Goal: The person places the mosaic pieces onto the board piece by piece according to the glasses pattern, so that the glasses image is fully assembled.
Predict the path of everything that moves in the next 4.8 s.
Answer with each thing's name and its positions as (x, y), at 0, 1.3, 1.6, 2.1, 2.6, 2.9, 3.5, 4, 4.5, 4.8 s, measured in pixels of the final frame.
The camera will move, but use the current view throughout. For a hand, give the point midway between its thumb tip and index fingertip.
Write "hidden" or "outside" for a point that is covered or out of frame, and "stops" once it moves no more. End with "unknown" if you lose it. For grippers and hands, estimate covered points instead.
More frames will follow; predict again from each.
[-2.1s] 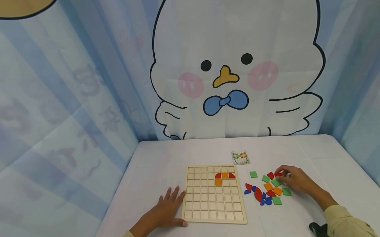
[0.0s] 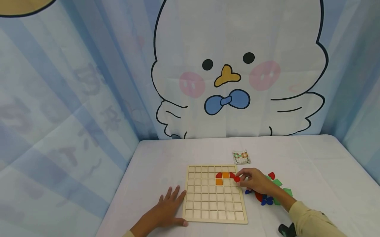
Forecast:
red quarter-circle tile: (237, 179) (220, 189) stops
right hand: (237, 180) (221, 189) (222, 189) (222, 189) (224, 188) (236, 183) (264, 185) (268, 187) stops

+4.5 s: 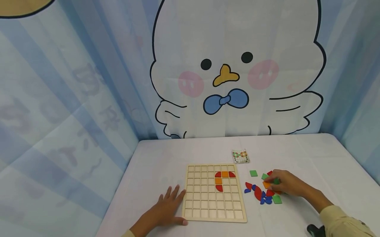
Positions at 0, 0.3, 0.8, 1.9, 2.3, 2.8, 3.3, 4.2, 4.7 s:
orange square tile: (267, 185) (267, 185) (268, 185) (261, 181) (253, 181) (247, 184) (243, 185) (230, 188) (227, 188)
right hand: (266, 186) (266, 185) (266, 185) (258, 182) (251, 182) (246, 183) (241, 185) (230, 186) (227, 188)

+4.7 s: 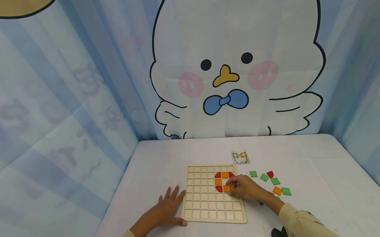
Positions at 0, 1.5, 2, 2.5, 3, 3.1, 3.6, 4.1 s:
right hand: (227, 188) (228, 188) (228, 188) (237, 180) (266, 172) (269, 172) stops

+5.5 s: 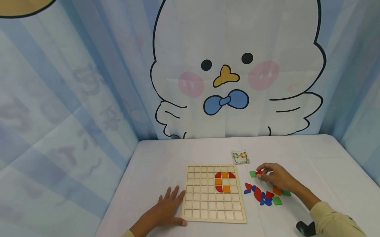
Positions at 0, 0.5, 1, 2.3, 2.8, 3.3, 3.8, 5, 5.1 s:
red quarter-circle tile: (259, 172) (246, 181) (237, 187) (234, 188) stops
right hand: (256, 174) (244, 180) (236, 186) (233, 188) (233, 189) (233, 188) (243, 184) (275, 189) (274, 189)

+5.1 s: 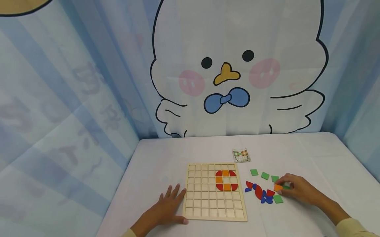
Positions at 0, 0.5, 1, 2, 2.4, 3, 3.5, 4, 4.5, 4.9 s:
orange square tile: (278, 188) (278, 188) (277, 186) (259, 180) (252, 179) (243, 181) (238, 180) (234, 180) stops
right hand: (275, 188) (276, 188) (275, 185) (258, 180) (251, 179) (243, 180) (238, 179) (235, 179) stops

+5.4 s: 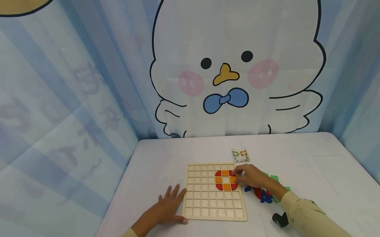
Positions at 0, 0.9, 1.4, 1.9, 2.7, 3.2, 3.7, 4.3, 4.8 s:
small blue tile: (247, 189) (247, 189) (247, 192) (248, 193) (247, 195) (245, 192) (236, 194) stops
right hand: (234, 177) (244, 187) (244, 191) (246, 195) (245, 195) (242, 192) (234, 195) stops

